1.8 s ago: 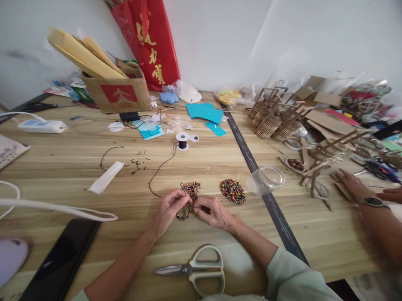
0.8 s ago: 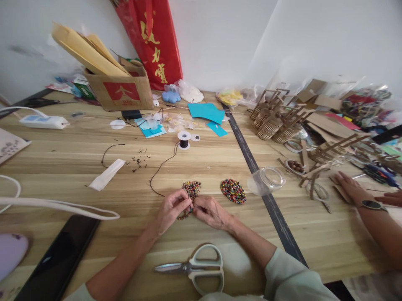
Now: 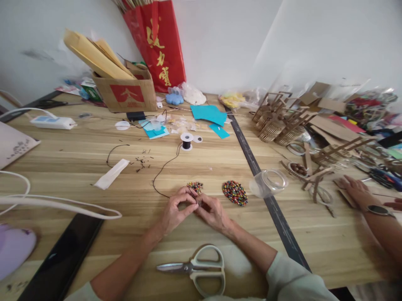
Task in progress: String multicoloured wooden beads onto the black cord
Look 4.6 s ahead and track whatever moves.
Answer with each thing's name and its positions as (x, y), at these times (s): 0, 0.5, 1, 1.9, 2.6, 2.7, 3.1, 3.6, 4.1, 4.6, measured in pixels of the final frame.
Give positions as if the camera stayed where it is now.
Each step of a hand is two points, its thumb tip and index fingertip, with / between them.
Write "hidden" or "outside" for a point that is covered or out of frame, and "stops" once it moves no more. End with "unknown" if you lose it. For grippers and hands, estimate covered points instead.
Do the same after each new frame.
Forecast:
multicoloured bead bracelet: (191, 205) (190, 207) (184, 205) (175, 197) (171, 193) (170, 193) (170, 193) (173, 194) stops
white-handled scissors: (196, 268) (196, 268) (196, 268) (198, 266) (197, 206) (197, 207) (195, 200) (190, 197) stops
left hand: (198, 204)/(196, 208) (200, 211)/(197, 201) (198, 204)/(193, 203) (182, 188)/(179, 186) (175, 183)/(173, 182) (175, 183)/(172, 181) (175, 183)/(172, 181) (179, 186)/(176, 186) stops
right hand: (193, 207)/(197, 210) (200, 203)/(200, 206) (197, 200)/(199, 201) (213, 274)/(200, 262) (197, 225)/(189, 199) (195, 226)/(190, 198) (193, 214)/(190, 194) (188, 209)/(186, 188) (189, 206)/(186, 188) (191, 204)/(185, 189)

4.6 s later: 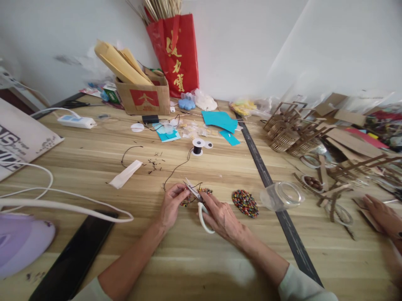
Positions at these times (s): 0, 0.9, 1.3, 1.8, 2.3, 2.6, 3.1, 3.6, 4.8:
white-handled scissors: (202, 203) (211, 202) (211, 206) (209, 207) (208, 208) stops
right hand: (202, 210)/(197, 195) (213, 209)/(204, 207) (210, 217)/(201, 206) (207, 220)/(199, 205) (207, 218)/(200, 210) (208, 216)/(197, 204) (211, 216)/(201, 206) (208, 217)/(201, 205) (204, 219)/(195, 205)

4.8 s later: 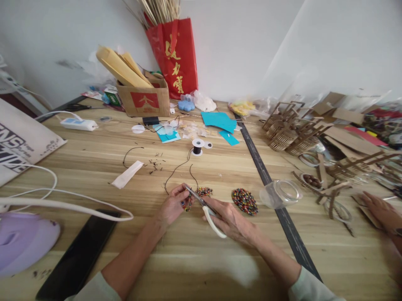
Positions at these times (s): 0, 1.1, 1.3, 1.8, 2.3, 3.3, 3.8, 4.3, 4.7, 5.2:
multicoloured bead bracelet: (187, 202) (190, 198) (197, 203) (201, 205) (200, 208) (200, 206) (204, 209) (222, 204) (240, 209) (242, 206)
white-handled scissors: (205, 207) (209, 255) stops
left hand: (191, 193)/(188, 191) (194, 191)/(194, 188) (199, 198)/(199, 194) (202, 200)/(201, 197) (203, 201)/(201, 201) (204, 202)/(200, 203) (206, 205)/(200, 204) (198, 193)/(195, 198) (191, 191)/(191, 193) (191, 199)/(191, 201)
right hand: (204, 216)/(195, 203) (209, 240)/(203, 232) (203, 209)/(206, 201) (208, 202)/(206, 200) (207, 204)/(205, 205) (204, 205)/(205, 205) (205, 206)/(205, 209) (224, 200)/(225, 205) (244, 198)/(243, 202) (209, 199)/(209, 203)

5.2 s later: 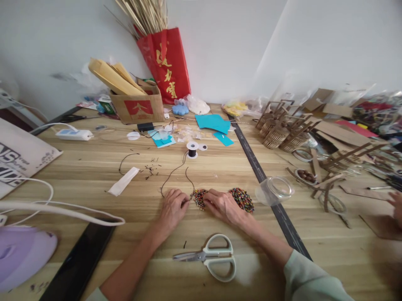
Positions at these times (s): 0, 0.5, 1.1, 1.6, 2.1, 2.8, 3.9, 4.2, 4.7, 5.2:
black cord: (161, 188) (169, 178) (169, 178) (169, 177) (168, 179) (172, 181) (160, 193) (165, 188) (161, 192) (160, 208)
left hand: (188, 201)/(188, 204) (178, 185)/(177, 188) (177, 184)/(176, 187) (178, 185)/(176, 187) (180, 188)/(178, 191) (172, 183)/(172, 185) (201, 222)/(199, 222) (187, 208)/(183, 210) (154, 175)/(154, 177) (128, 166)/(128, 171)
right hand: (205, 201)/(205, 204) (197, 196)/(191, 186) (191, 211)/(186, 199) (182, 251)/(186, 249) (175, 176)/(169, 176) (199, 178)/(196, 180) (200, 219)/(201, 221) (207, 254)/(210, 259) (207, 288)/(212, 295) (185, 197)/(170, 189)

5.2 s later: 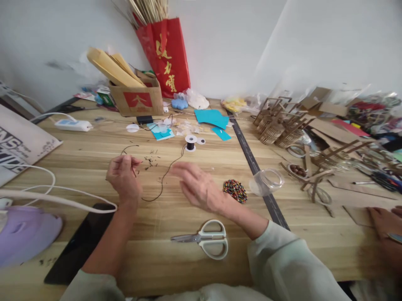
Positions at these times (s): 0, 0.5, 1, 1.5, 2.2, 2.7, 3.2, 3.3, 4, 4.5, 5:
black cord: (160, 194) (160, 183) stops
left hand: (130, 154)/(130, 158) (195, 188)/(191, 192) (195, 190)/(194, 193) (195, 192)/(194, 194) (194, 191)/(192, 193) (193, 192)/(192, 195) (194, 193)/(192, 195) (194, 193)/(192, 196) (195, 194)/(193, 196) (197, 197)/(194, 199) (196, 197)/(193, 200)
right hand: (183, 183)/(169, 175) (197, 184)/(192, 179) (197, 188)/(195, 190) (197, 191)/(193, 192) (202, 186)/(200, 188) (200, 199)/(198, 201) (197, 200)/(197, 201) (197, 200)/(197, 201) (201, 196)/(198, 198) stops

